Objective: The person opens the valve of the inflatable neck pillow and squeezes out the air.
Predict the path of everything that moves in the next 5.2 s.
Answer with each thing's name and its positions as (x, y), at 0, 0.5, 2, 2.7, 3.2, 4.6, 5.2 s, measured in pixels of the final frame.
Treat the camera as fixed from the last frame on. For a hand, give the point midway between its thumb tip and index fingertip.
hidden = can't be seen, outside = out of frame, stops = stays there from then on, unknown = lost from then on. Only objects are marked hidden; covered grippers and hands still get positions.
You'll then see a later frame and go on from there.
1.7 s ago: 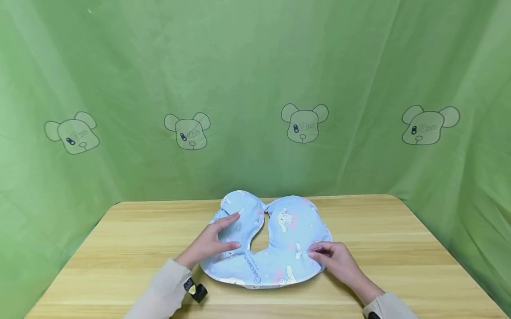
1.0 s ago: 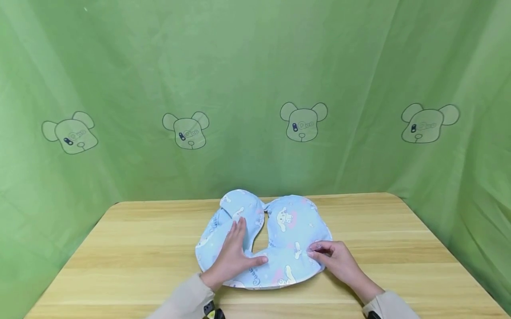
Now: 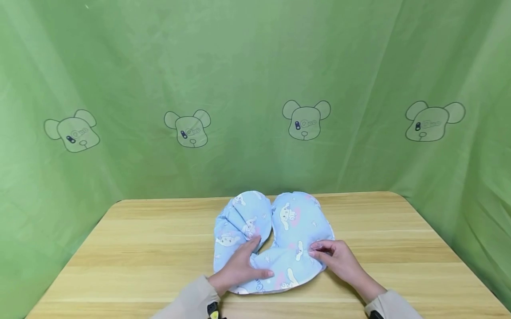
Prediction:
left hand: (278, 250) (280, 253) (282, 253) (282, 253) (281, 245) (314, 213) (316, 225)

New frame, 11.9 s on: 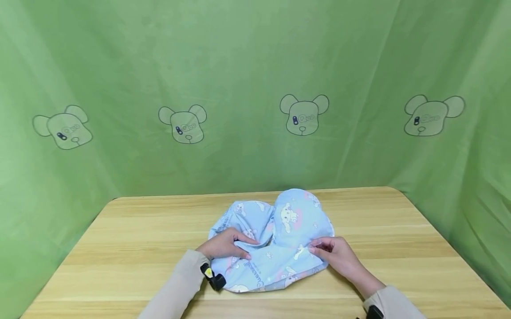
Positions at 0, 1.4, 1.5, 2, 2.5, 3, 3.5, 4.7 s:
left hand: (268, 250) (313, 207) (316, 208) (322, 215) (321, 217) (321, 218) (322, 221) unknown

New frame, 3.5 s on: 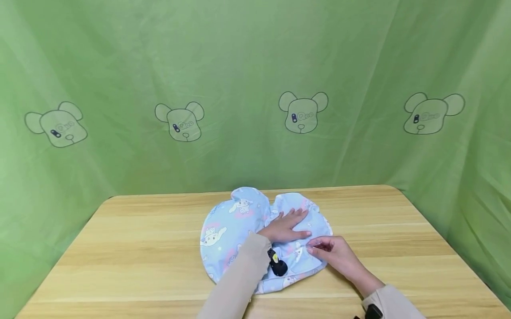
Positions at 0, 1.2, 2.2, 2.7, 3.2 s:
right hand: (319, 246) (320, 246) (321, 244) (331, 230) (341, 213)

